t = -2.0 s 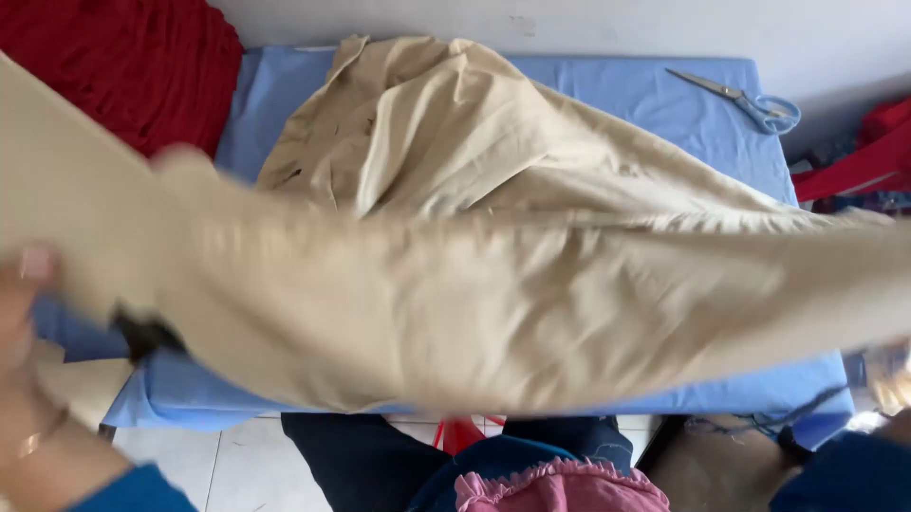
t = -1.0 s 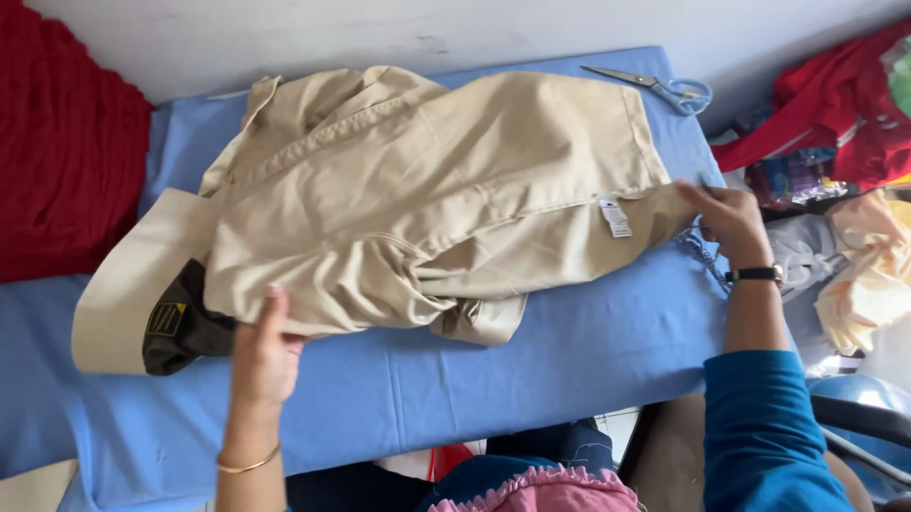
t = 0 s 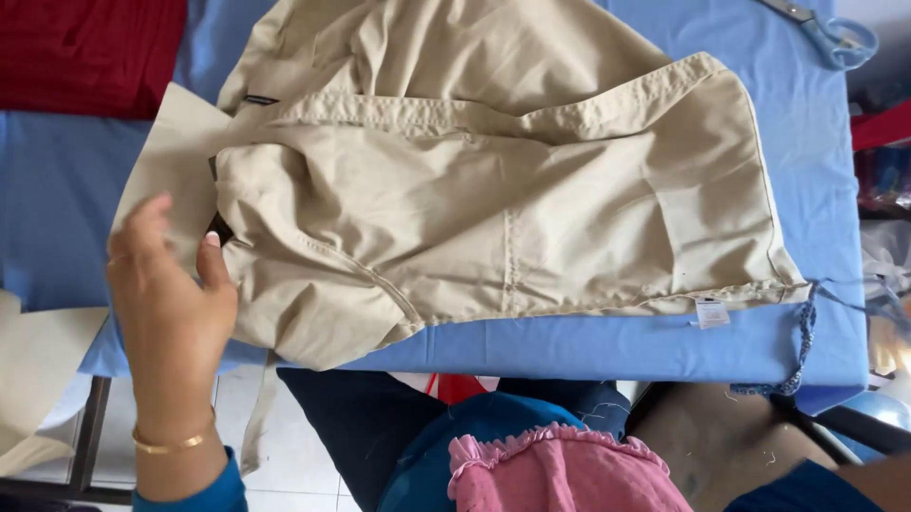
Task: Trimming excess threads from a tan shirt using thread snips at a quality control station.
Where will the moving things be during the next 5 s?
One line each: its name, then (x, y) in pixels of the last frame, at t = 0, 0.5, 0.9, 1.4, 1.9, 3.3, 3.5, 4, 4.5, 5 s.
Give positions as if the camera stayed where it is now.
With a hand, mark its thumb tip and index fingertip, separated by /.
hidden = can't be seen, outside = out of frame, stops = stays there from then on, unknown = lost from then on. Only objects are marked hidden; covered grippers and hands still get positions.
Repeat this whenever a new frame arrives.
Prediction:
tan shirt: (470, 178) (462, 174) (451, 182) (449, 177) (440, 157) (440, 183) stops
black thread snips with lanyard: hidden hidden (523, 239) (481, 292) (462, 174) (458, 295) (443, 307) (414, 314) (410, 328) (452, 277)
left hand: (228, 249)/(194, 213) (276, 178)/(272, 133) (277, 168)/(276, 122) (401, 299)/(356, 256) (399, 312)/(352, 266) (390, 310)/(387, 315) (389, 317)/(386, 321) (397, 323)/(390, 329) (402, 338)/(394, 345) (400, 315)/(380, 303)

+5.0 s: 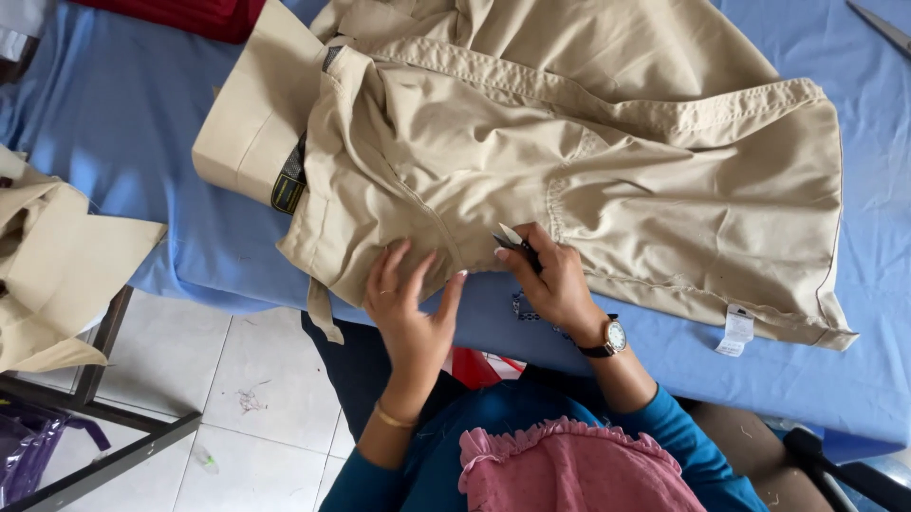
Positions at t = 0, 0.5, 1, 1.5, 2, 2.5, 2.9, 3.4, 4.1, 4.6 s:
tan shirt: (527, 149) (526, 147) (526, 150) (525, 149) (527, 148) (528, 147) (528, 146) (534, 147) (539, 146) (546, 150)
black thread snips with lanyard: (521, 249) (521, 250) (520, 254) (519, 264) (486, 275) (464, 275) (543, 336) (587, 244) (560, 389) (806, 381)
left hand: (460, 278)/(442, 262) (452, 256)/(450, 261) (440, 281)/(439, 289) (459, 269)/(445, 262) (444, 273)/(441, 276) (451, 276)/(444, 281) (451, 310)/(441, 314) (511, 257)/(513, 252) (479, 301)/(475, 324) (587, 290)/(587, 260)
right hand: (503, 257)/(507, 251) (504, 253)/(506, 249) (503, 256)/(508, 251) (503, 268)/(509, 262) (479, 284)/(489, 270) (468, 285)/(474, 278) (523, 342)/(522, 327) (562, 246)/(562, 231) (545, 394)/(548, 376) (755, 391)/(751, 384)

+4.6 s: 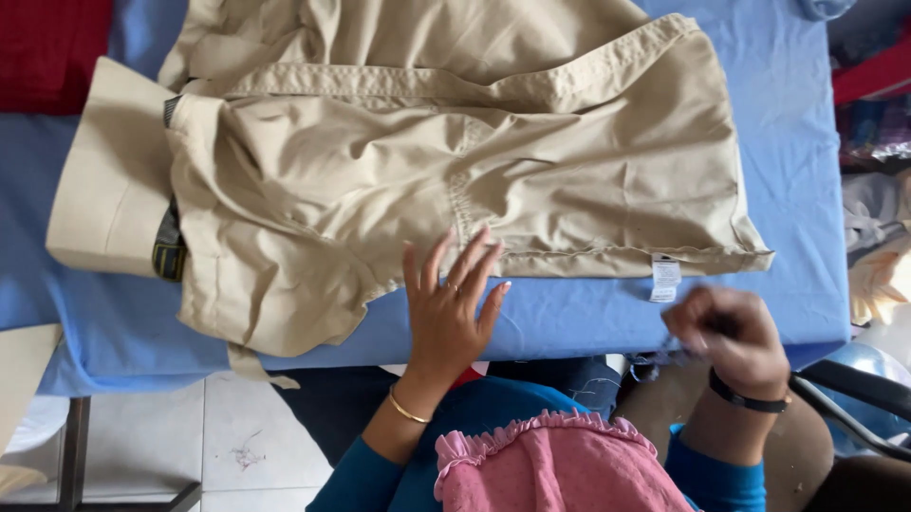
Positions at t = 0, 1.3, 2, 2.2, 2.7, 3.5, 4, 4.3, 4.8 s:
tan shirt: (420, 154) (450, 160) (452, 153) (451, 153) stops
black thread snips with lanyard: (716, 326) (700, 307) (703, 308) (706, 308) (630, 298) (614, 280) (640, 269) (639, 270) (637, 281)
left hand: (498, 283)/(492, 253) (630, 289)/(631, 275) (619, 296)/(616, 267) (610, 284)/(604, 282) (599, 260)/(590, 262) (593, 253)/(581, 262) (599, 276)/(598, 269) (591, 260)/(586, 262) (567, 272)/(569, 285)
right hand: (671, 347)/(671, 338) (678, 297)/(692, 279) (678, 298)/(696, 284) (679, 296)/(694, 282) (610, 297)/(622, 286) (606, 279)/(618, 287) (623, 272)/(636, 270) (623, 273)/(635, 272) (617, 280)/(629, 276)

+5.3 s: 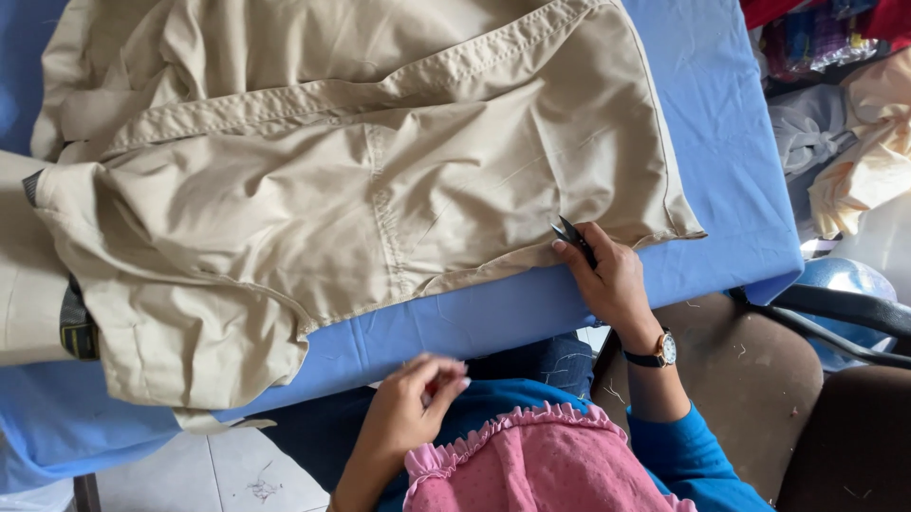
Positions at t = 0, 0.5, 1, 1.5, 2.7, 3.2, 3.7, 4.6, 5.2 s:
black thread snips with lanyard: (575, 240) (526, 275) (536, 287) (544, 257) (542, 236) (456, 274) (456, 244) stops
left hand: (467, 380)/(462, 378) (477, 274)/(475, 272) (447, 312)/(454, 321) (428, 357)/(406, 332) (420, 293)/(417, 298) (410, 355)/(411, 366) (414, 288)/(406, 270) (362, 283)/(370, 301) (372, 298)/(352, 288)
right hand: (560, 245)/(576, 256) (513, 278)/(526, 271) (518, 291)/(525, 267) (524, 259)/(539, 254) (519, 239)/(539, 237) (445, 280)/(444, 257) (435, 259)/(443, 251) stops

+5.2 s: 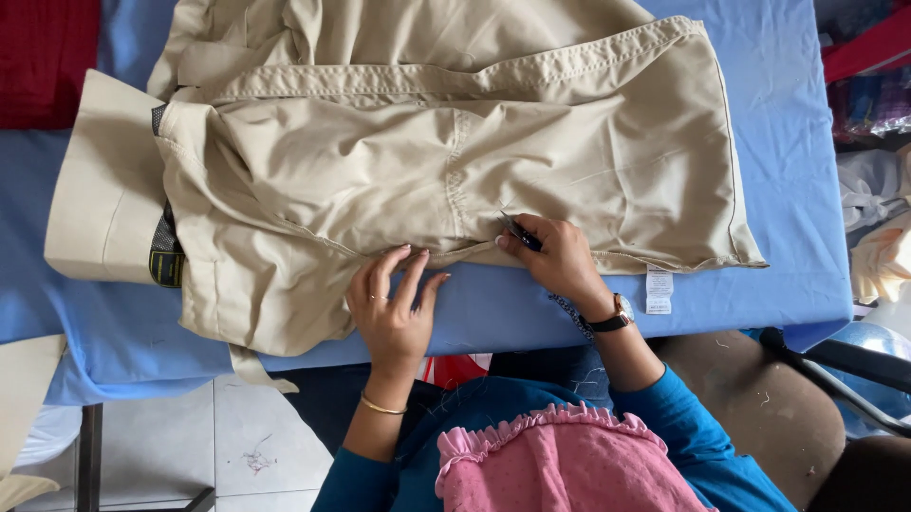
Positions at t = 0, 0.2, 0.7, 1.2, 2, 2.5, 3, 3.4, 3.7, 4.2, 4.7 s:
tan shirt: (417, 145) (415, 145) (416, 144) (414, 147) (407, 153) (402, 157) (401, 156) (402, 157) (409, 155) (407, 154) (403, 147)
black thread snips with lanyard: (524, 235) (522, 235) (522, 235) (533, 252) (452, 269) (411, 283) (404, 286) (411, 290) (405, 300) (437, 315) (429, 298)
left hand: (441, 270)/(427, 256) (436, 258)/(433, 258) (423, 287)/(427, 285) (424, 364)/(424, 365) (373, 284)/(385, 293) (376, 294)/(390, 304) (375, 295)/(390, 305) (373, 295)/(388, 306) (374, 297)/(390, 309) (364, 298)/(380, 305) (320, 258)/(325, 236)
right hand: (495, 241)/(508, 237) (496, 241)/(510, 237) (498, 241)/(510, 237) (505, 256)/(527, 265) (432, 293)/(431, 267) (400, 298)/(404, 270) (390, 298)/(398, 275) (397, 299)/(405, 282) (388, 325)/(382, 288) (404, 316)/(421, 318) (408, 309)/(414, 303)

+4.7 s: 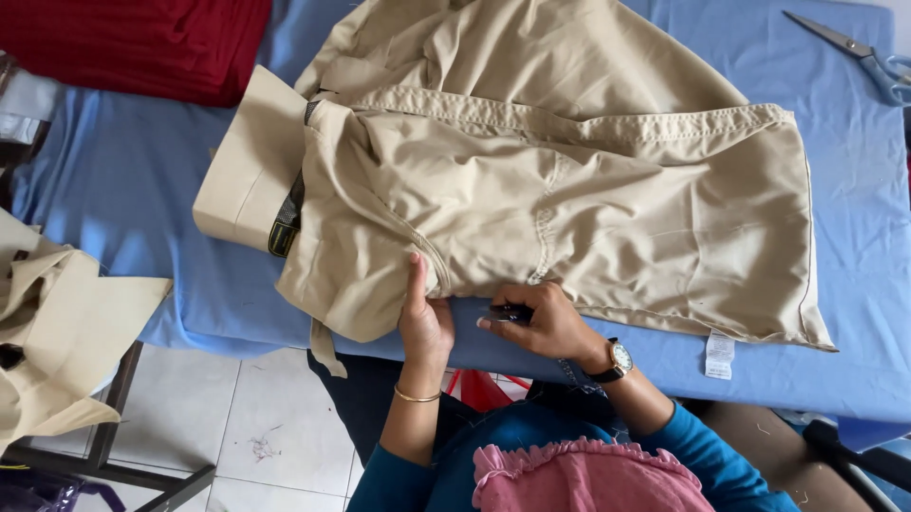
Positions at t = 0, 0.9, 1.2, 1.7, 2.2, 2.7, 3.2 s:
tan shirt: (512, 174) (505, 171) (506, 171) (506, 170) (519, 176) (518, 182) (535, 189)
black thread snips with lanyard: (510, 313) (440, 254) (445, 249) (451, 262) (444, 296) (653, 318) (611, 305)
left hand: (414, 257)/(416, 239) (406, 261)/(411, 238) (407, 261)/(412, 237) (408, 262)/(413, 239) (394, 267)/(415, 250) stops
right hand: (489, 318)/(494, 314) (433, 265)/(445, 252) (438, 261)/(446, 248) (437, 270)/(447, 261) (431, 307)/(426, 277) (602, 327)/(585, 308) (605, 303)/(612, 307)

